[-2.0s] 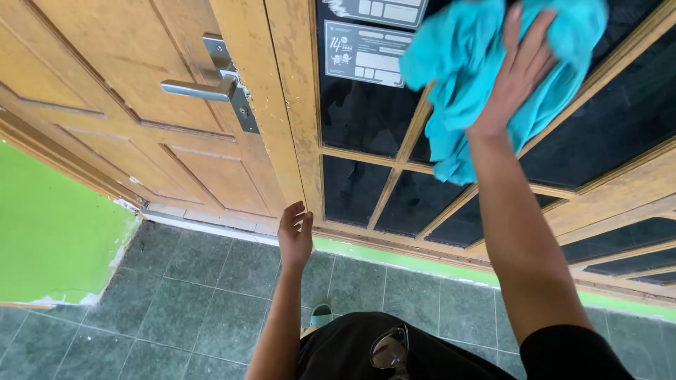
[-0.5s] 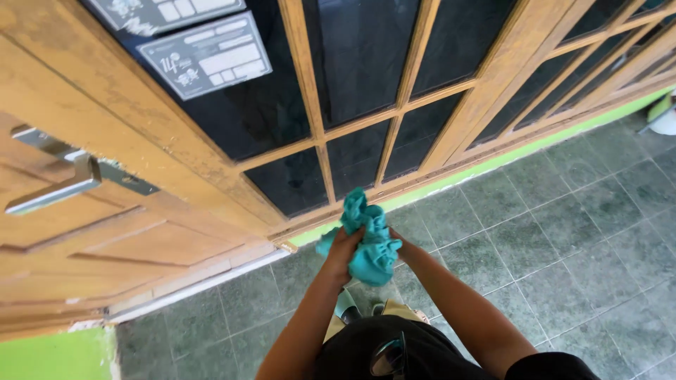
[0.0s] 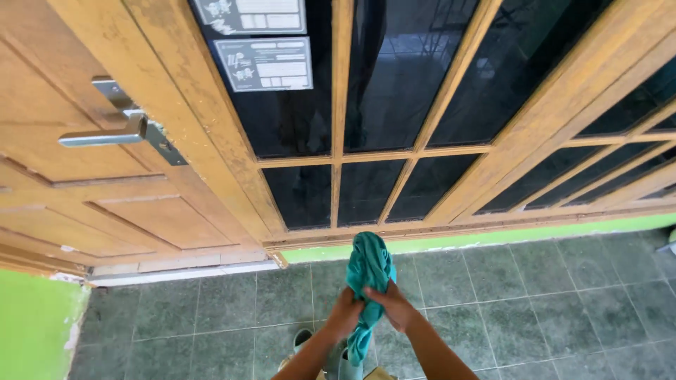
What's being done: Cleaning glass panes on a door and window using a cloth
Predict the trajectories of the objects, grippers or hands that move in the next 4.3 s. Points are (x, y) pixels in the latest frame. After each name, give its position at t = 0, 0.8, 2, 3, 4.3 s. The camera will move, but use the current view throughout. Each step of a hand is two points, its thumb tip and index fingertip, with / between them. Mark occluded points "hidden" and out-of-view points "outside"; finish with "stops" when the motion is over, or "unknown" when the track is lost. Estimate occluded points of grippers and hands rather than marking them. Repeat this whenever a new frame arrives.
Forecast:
turquoise cloth: (369, 280) (267, 171) (271, 204) (281, 184) (350, 197)
left hand: (361, 300)/(361, 289) (249, 198)/(241, 182) (256, 204)/(248, 191) (260, 202)/(252, 189) (299, 211)/(286, 194)
right hand: (372, 287)/(371, 274) (261, 181)/(248, 172) (262, 207)/(253, 203) (283, 190)/(270, 179) (346, 196)/(343, 189)

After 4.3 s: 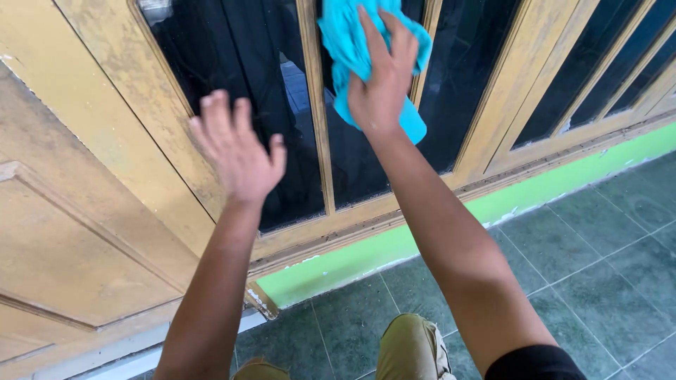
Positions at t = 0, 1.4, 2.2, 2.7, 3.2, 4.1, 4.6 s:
turquoise cloth: (372, 53) (358, 124) (360, 212) (429, 178) (436, 173) (448, 163) (482, 43)
left hand: (278, 135)/(244, 100) (331, 106)/(334, 70) (338, 115)/(328, 75) (341, 113)/(331, 73) (344, 117)/(328, 76) (428, 112)/(434, 67) (422, 115)/(422, 84)
right hand: (361, 66)/(355, 21) (341, 141)/(349, 111) (365, 224)/(357, 211) (430, 182)/(436, 172) unknown

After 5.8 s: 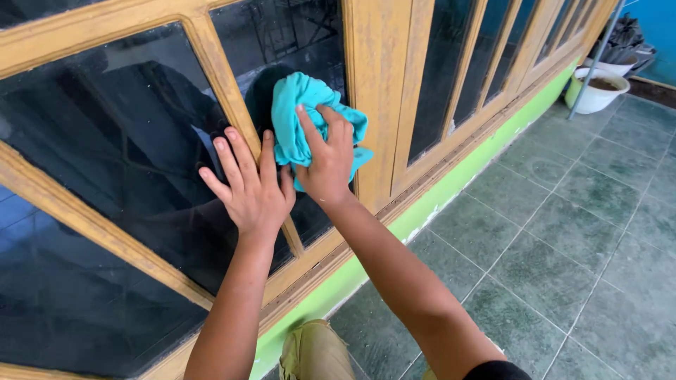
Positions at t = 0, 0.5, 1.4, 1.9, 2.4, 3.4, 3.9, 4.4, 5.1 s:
turquoise cloth: (315, 121) (393, 239) (498, 103) outside (478, 34) (469, 175) (452, 219) (465, 220) outside
left hand: (283, 166)/(269, 131) (287, 170)/(268, 132) (421, 123)/(414, 75) (424, 116)/(407, 83) (415, 117)/(397, 89) (428, 118)/(406, 91) (428, 116)/(408, 86) (450, 90)/(429, 58) (644, 101)/(599, 132)
right hand: (308, 142)/(300, 113) (388, 248)/(376, 229) (502, 84)/(507, 72) outside (483, 25)/(502, 0) (462, 170)/(463, 155) (446, 211)/(446, 201) (454, 210)/(440, 193) outside

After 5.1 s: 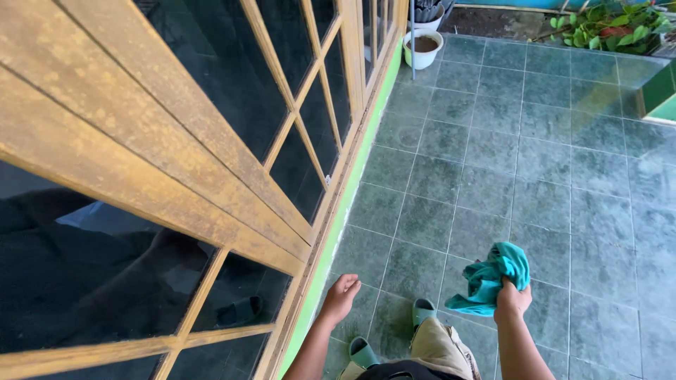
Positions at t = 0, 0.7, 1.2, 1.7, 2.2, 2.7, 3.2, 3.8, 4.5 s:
turquoise cloth: (491, 279) (584, 192) (546, 137) (473, 58) (377, 6) (383, 23) (384, 8) (375, 33) (382, 13)
left hand: (358, 281)/(357, 277) (456, 192)/(452, 198) (416, 149)/(417, 154) (409, 19)/(396, 12) outside outside outside outside outside
right hand: (504, 275)/(516, 271) (604, 183)/(612, 192) (564, 121)/(568, 138) (484, 43)/(477, 47) outside/(380, 3) (374, 13)/(371, 16) outside (370, 19)/(377, 23) outside

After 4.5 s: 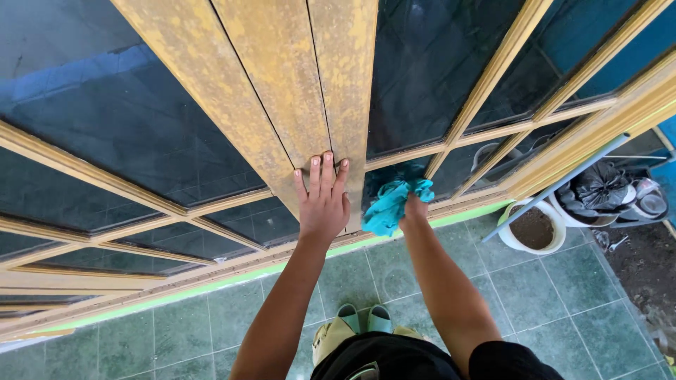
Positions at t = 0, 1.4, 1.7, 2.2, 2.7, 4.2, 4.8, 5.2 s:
turquoise cloth: (393, 205) (473, 182) (533, 170) (474, 234) (348, 370) outside outside outside
left hand: (342, 195)/(347, 161) (393, 185)/(369, 156) (411, 191)/(386, 163) (419, 246)/(388, 227) outside outside outside outside
right hand: (406, 189)/(420, 190) (474, 177)/(490, 166) (534, 160)/(562, 153) (468, 217)/(469, 211) (352, 372)/(342, 344) outside outside outside

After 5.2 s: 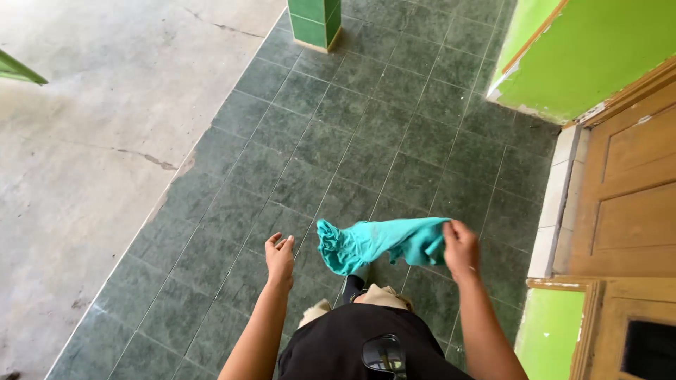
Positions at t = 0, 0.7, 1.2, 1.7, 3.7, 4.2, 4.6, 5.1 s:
turquoise cloth: (378, 242) (396, 58) outside outside hidden outside outside outside
left hand: (295, 239)/(282, 237) (361, 85)/(359, 80) outside outside outside outside outside outside
right hand: (449, 229)/(445, 224) (448, 18)/(438, 18) outside outside unknown

